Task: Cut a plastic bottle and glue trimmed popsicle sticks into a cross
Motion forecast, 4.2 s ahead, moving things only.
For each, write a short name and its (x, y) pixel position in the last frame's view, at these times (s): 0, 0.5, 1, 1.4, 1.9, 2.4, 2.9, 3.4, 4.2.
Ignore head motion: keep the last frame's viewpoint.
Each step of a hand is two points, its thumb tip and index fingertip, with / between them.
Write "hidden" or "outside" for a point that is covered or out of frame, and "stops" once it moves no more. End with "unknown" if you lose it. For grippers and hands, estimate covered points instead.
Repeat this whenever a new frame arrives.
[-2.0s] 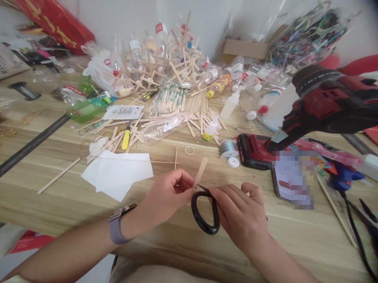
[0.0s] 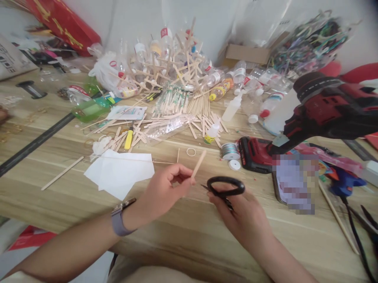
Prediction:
black scissors: (222, 191) (214, 183) (217, 186) stops
flat popsicle stick: (195, 173) (193, 179) (199, 186) (204, 186) (208, 179) (213, 181) (212, 184) stops
long skewer with popsicle stick crosspiece: (167, 163) (167, 163) (167, 163) (167, 163) (175, 165) (197, 181) (204, 188) (206, 194) (206, 198)
left hand: (196, 181)/(195, 180) (199, 181)/(192, 181) (204, 190)/(198, 194) (203, 189)/(193, 193) (169, 163)/(169, 168) (185, 179)/(190, 186) (193, 188)/(201, 190) (193, 192)/(204, 197) (190, 194)/(202, 199)
right hand: (214, 191)/(210, 193) (215, 179)/(213, 175) (196, 201)/(201, 212) (202, 195)/(202, 206) (208, 186)/(202, 193) (214, 183)/(212, 199) (211, 189)/(211, 206) (210, 193)/(210, 211) (209, 196)/(211, 215)

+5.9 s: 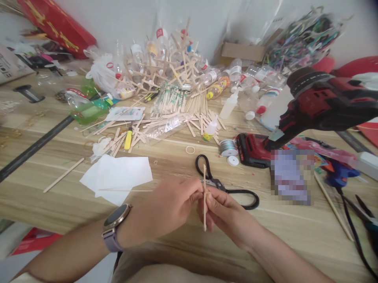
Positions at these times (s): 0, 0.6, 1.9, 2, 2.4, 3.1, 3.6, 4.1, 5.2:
flat popsicle stick: (207, 193) (210, 187) (209, 184) (212, 185) (251, 180) (215, 183) (201, 183) (192, 204) (192, 204)
long skewer with popsicle stick crosspiece: (204, 198) (211, 202) (205, 199) (206, 201) (185, 171) (165, 163) (165, 163) (176, 162) (173, 153)
left hand: (193, 194)/(199, 205) (199, 195)/(204, 209) (196, 194)/(192, 203) (201, 196)/(197, 206) (184, 167)/(177, 177) (195, 179)/(197, 174) (195, 189)/(188, 203) (172, 161)/(174, 166) (168, 156)/(169, 159)
right hand: (205, 193)/(205, 212) (216, 199)/(214, 219) (210, 188)/(204, 196) (209, 192)/(205, 200) (242, 175)/(244, 185) (213, 178)/(212, 183) (199, 176)/(205, 186) (194, 174)/(196, 180) (226, 129)/(222, 134)

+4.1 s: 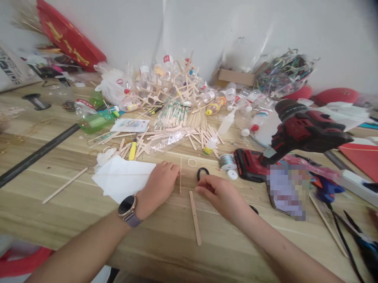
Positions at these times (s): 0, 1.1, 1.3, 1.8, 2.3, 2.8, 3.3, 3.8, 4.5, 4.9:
long skewer with popsicle stick crosspiece: (179, 175) (179, 166) (181, 169) (183, 174) (194, 186) (195, 195) (204, 215) (198, 189) (198, 193) (199, 198)
glue bottle with yellow-green label: (210, 145) (210, 145) (210, 145) (210, 144) (228, 184) (230, 186) (236, 188) (232, 180) (228, 180) (228, 181)
left hand: (175, 173)/(176, 178) (174, 169)/(175, 172) (176, 170)/(177, 173) (179, 175)/(179, 181) (188, 188)/(189, 195) (197, 196)/(191, 204) (211, 220)/(199, 225) (201, 191)/(193, 198) (203, 197)/(196, 203) (204, 204)/(197, 207)
right hand: (197, 187)/(199, 193) (226, 146)/(222, 149) (212, 151)/(216, 138) (208, 146)/(211, 143) (230, 180)/(220, 180) (230, 186)/(225, 179) (237, 189)/(232, 179) (234, 182)/(230, 174) (231, 181)/(226, 176) (228, 185)/(223, 183)

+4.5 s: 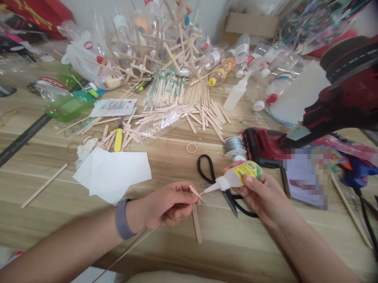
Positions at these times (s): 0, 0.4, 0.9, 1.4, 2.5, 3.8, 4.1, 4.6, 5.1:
long skewer with popsicle stick crosspiece: (196, 195) (198, 200) (200, 201) (207, 211) (206, 207) (203, 202) stops
glue bottle with yellow-green label: (237, 175) (238, 179) (245, 185) (251, 188) (248, 182) (255, 191) (255, 192) (255, 194) (259, 196)
left hand: (204, 198)/(195, 202) (205, 205)/(196, 207) (211, 206)/(199, 210) (217, 214)/(206, 222) (208, 208)/(202, 217) stops
right hand: (241, 175)/(233, 166) (238, 183)/(230, 176) (226, 198)/(213, 189) (244, 198)/(228, 180) (245, 184)/(234, 174) (243, 200)/(242, 177) (242, 202)/(241, 181) (239, 205)/(241, 183) (240, 206)/(244, 184)

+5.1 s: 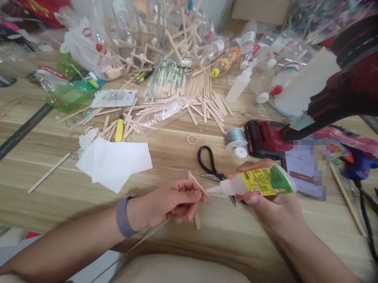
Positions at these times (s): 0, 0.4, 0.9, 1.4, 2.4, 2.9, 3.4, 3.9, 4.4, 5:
glue bottle with yellow-green label: (258, 182) (258, 184) (260, 188) (261, 193) (262, 194) (261, 194) (261, 194) (257, 188) (260, 185) (262, 186)
right hand: (239, 192)/(244, 172) (238, 193)/(246, 174) (238, 201)/(248, 176) (242, 208)/(250, 180) (245, 211)/(253, 182) (242, 209)/(253, 181) (244, 211)/(254, 183) (238, 201)/(246, 180) (252, 195)/(246, 171) (251, 201)/(245, 172)

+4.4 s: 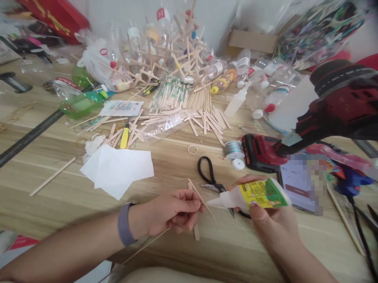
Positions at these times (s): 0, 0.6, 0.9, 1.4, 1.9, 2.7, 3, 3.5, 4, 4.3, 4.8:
glue bottle with yellow-green label: (255, 195) (257, 196) (253, 196) (252, 197) (251, 198) (253, 223) (247, 237) (262, 225) (256, 221) (254, 221) (256, 219)
right hand: (248, 204)/(243, 182) (247, 210)/(242, 183) (241, 211)/(238, 184) (242, 217)/(237, 186) (239, 215)/(236, 185) (229, 232)/(230, 201) (222, 234)/(227, 207) (234, 231)/(239, 199) (233, 235)/(236, 202) (229, 228)/(236, 199) (233, 231)/(237, 199)

